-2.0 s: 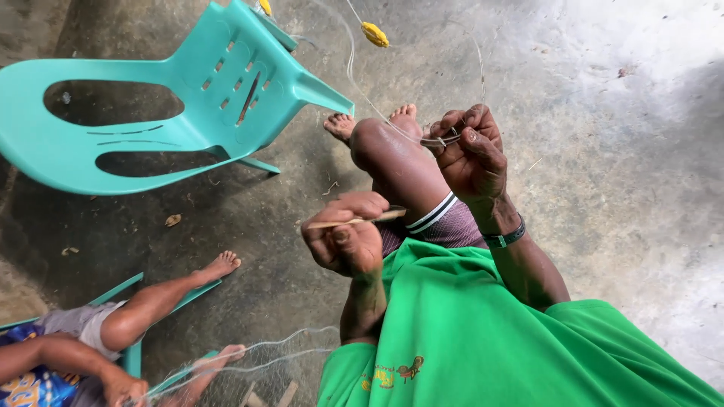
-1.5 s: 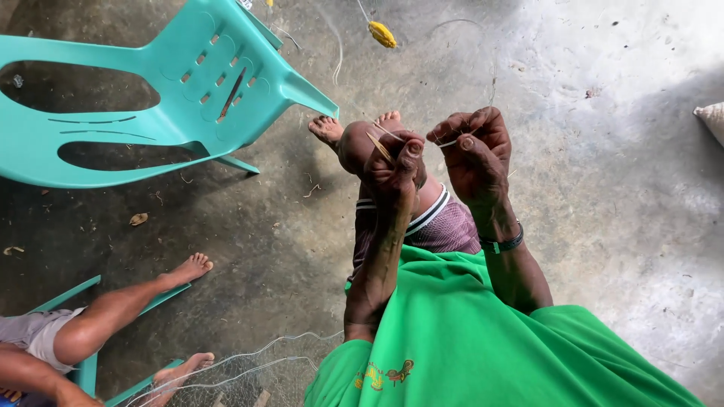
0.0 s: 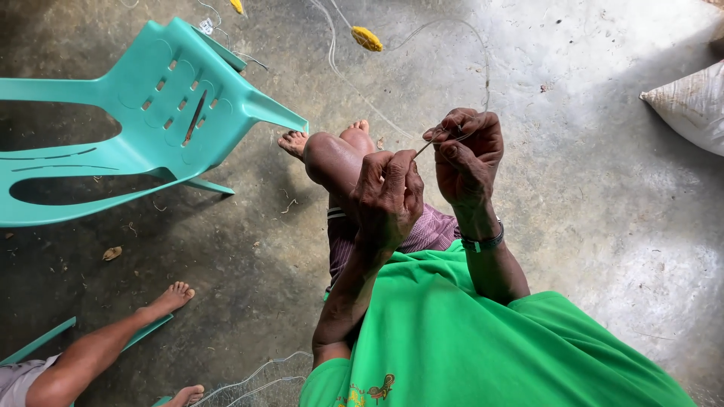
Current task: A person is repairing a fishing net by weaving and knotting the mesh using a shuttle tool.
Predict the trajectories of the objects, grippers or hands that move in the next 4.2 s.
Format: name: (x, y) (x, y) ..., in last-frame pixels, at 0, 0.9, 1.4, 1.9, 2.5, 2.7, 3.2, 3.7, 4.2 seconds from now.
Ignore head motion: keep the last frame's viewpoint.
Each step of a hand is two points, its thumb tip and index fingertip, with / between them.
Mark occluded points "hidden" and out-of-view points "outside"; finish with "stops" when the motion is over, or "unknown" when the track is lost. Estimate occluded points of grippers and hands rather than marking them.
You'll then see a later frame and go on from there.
wooden netting shuttle: (414, 157) (416, 126) (371, 112) (347, 146) (349, 135) (347, 127) (335, 125) (326, 130) (322, 101)
fishing net with line and yellow floats: (443, 136) (440, 135) (426, 145) (408, 146) (393, 142) (388, 150) (386, 152) (408, 142) (420, 139)
left hand: (411, 161)/(416, 151) (415, 124)/(421, 110) (358, 104)/(369, 99) (357, 140)/(356, 138) (363, 142)/(357, 137) (361, 127)/(346, 120) (343, 131)/(338, 123) (316, 116)/(333, 111) (319, 97)/(329, 79)
right hand: (447, 144)/(468, 129) (445, 141)/(462, 140) (436, 145)/(455, 140) (418, 148)/(439, 135) (402, 141)/(415, 130) (386, 154)/(401, 136) (389, 151)/(409, 141) (418, 138)/(436, 129) (429, 134)/(450, 124)

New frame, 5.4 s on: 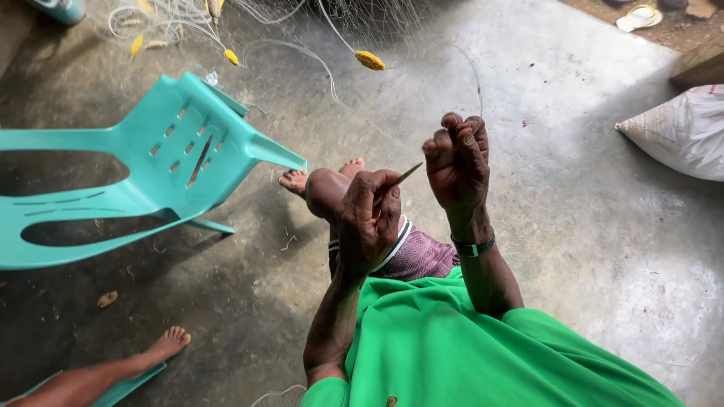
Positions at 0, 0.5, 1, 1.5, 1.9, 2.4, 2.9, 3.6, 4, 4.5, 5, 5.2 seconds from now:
wooden netting shuttle: (396, 182) (424, 158) (418, 127) (414, 131) (402, 134) (355, 120) (357, 151) (401, 168) (463, 209) (379, 186) (378, 178) (383, 176)
fishing net with line and yellow floats: (443, 140) (439, 143) (436, 151) (426, 152) (420, 151) (409, 165) (411, 161) (405, 173) (402, 168) (405, 175) stops
left hand: (394, 185)/(399, 177) (420, 166)/(422, 160) (413, 138)/(419, 135) (411, 141)/(416, 138) (401, 141)/(406, 139) (353, 116)/(354, 115) (358, 155)/(360, 146) (406, 189)/(394, 164) (425, 226)/(419, 226) (376, 190)/(378, 184) (373, 180)/(374, 175) (381, 179)/(379, 169)
right hand: (466, 132)/(464, 128) (450, 146)/(453, 137) (442, 154)/(445, 138) (429, 152)/(438, 136) (418, 154)/(431, 141) (413, 164)/(425, 152) (415, 161)/(432, 150) (402, 177)/(419, 164) (400, 165)/(424, 156) (405, 169)/(424, 155) (402, 176)/(422, 160) (401, 178)/(421, 164)

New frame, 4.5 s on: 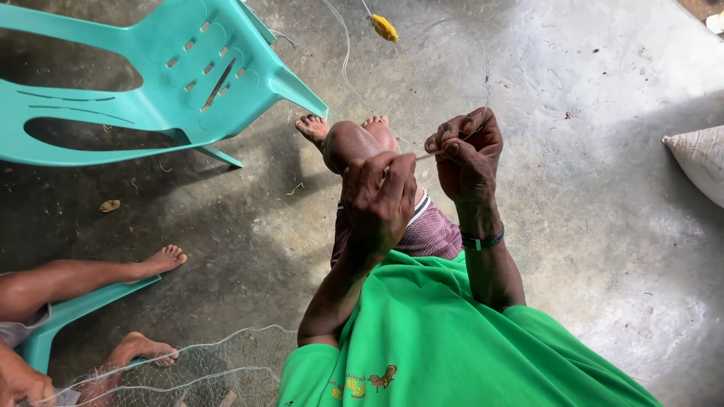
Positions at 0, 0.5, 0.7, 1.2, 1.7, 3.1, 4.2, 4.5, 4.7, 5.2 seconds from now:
wooden netting shuttle: (416, 158) (415, 148) (423, 148) (438, 142) (454, 228) (406, 92) (395, 109) (393, 105) (390, 106) (401, 110)
fishing net with line and yellow floats: (441, 149) (437, 147) (437, 150) (441, 139) (437, 154) (449, 145) (454, 146) stops
left hand: (412, 161)/(415, 155) (409, 149)/(411, 144) (421, 151)/(421, 139) (456, 161)/(457, 153) (458, 254)/(466, 252) (432, 100)/(436, 89) (435, 130)/(427, 127) (440, 131)/(428, 129) (435, 131)/(425, 125) (435, 134)/(430, 136)
right hand: (443, 143)/(467, 131) (438, 149)/(463, 137) (436, 151)/(461, 140) (437, 142)/(462, 139) (434, 152)/(464, 142) (459, 144)/(472, 128) (459, 145)/(475, 137) (449, 138)/(455, 141) (448, 148)/(476, 137) (446, 148)/(476, 140)

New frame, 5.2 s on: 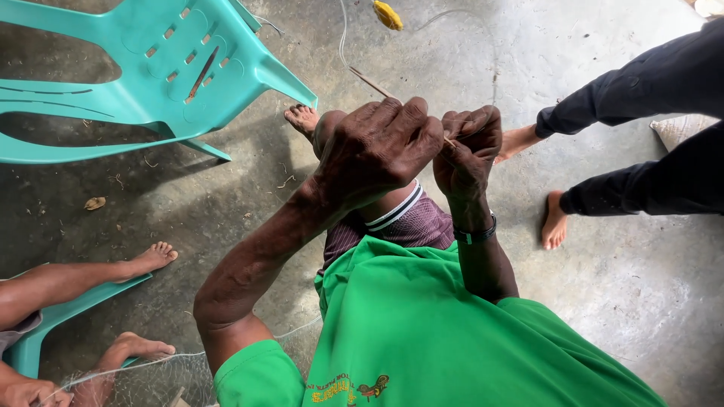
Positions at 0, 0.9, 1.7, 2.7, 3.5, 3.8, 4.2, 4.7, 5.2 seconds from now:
wooden netting shuttle: (394, 101) (371, 184) (387, 180) (340, 162) (384, 187) (398, 178) (403, 166) (415, 135) (471, 119)
fishing net with line and yellow floats: (448, 138) (421, 146) (467, 105) (440, 110) (425, 173) (421, 173) (422, 168) (431, 144) (463, 112)
left hand: (429, 125)/(424, 127) (363, 219)/(359, 197) (386, 175)/(392, 157) (349, 142)/(336, 158) (382, 186)/(395, 185) (377, 176)/(390, 177) (383, 165)/(393, 171) (404, 131)/(407, 135) (471, 141)/(469, 110)
right hand: (440, 139)/(470, 130) (417, 149)/(446, 139) (450, 101)/(462, 130) (425, 98)/(434, 120) (442, 164)/(458, 144) (443, 166)/(458, 147) (442, 162)/(458, 146) (445, 145)/(462, 128) (447, 132)/(472, 119)

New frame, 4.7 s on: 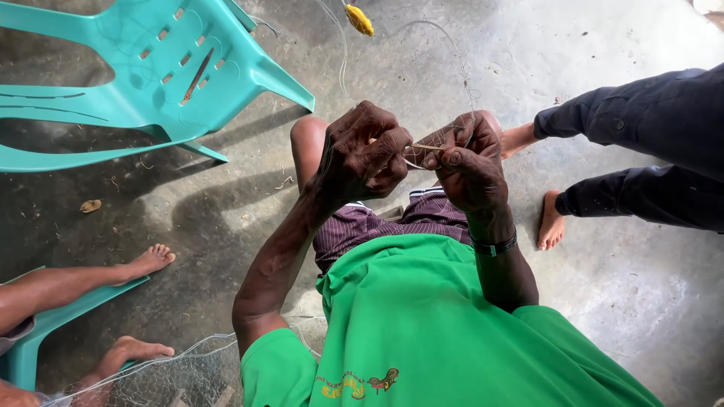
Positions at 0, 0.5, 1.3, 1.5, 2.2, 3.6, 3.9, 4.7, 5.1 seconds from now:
wooden netting shuttle: (414, 146) (470, 130) (402, 245) (440, 234) (389, 206) (475, 133) (483, 209) (478, 273) (506, 302)
fishing net with line and yellow floats: (430, 154) (462, 119) (434, 121) (427, 122) (435, 121) (464, 113) (455, 97) (441, 121) (440, 141)
left hand: (403, 142)/(405, 146) (471, 152)/(469, 121) (413, 242)/(416, 236) (439, 239)/(442, 235) (408, 199)/(411, 192) (468, 157)/(471, 149) (496, 222)/(497, 215) (482, 276)/(488, 271) (524, 304)/(534, 299)
right hand: (444, 153)/(461, 136) (446, 139)/(471, 125) (436, 123)/(461, 109) (430, 125)/(457, 111) (459, 109)/(454, 106) (479, 106)/(481, 100) (478, 88)/(481, 87) (456, 110)/(459, 106) (441, 137)/(458, 119)

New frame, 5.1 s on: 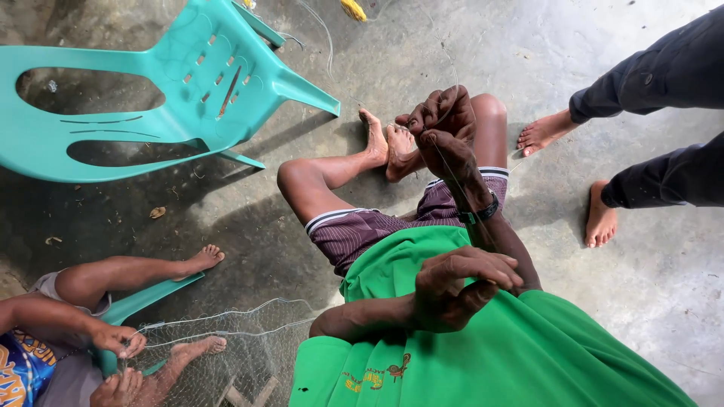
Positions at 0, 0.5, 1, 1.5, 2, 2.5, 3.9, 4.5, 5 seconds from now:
wooden netting shuttle: (475, 283) (537, 239) (354, 92) (361, 100) (434, 227) (380, 166) (415, 243) (402, 243) hidden
fishing net with line and yellow floats: (425, 129) (429, 121) (418, 121) (421, 131) (422, 131) (416, 129) (397, 175) (399, 159) (393, 150)
left hand: (492, 284)/(504, 280) (542, 251)/(556, 241) (386, 91)/(380, 107) (374, 117)/(374, 119) (426, 240)/(428, 246) (391, 166)/(390, 161) (415, 238)/(413, 239) (415, 240)/(417, 223) (332, 159)/(334, 152)
right hand: (426, 125)/(442, 105) (436, 118)/(448, 103) (429, 119)/(440, 114) (430, 126)/(443, 125) (426, 123)/(429, 114) (429, 128)/(434, 111) (403, 181)/(420, 167) (396, 175)/(422, 158) (411, 146)/(418, 138)

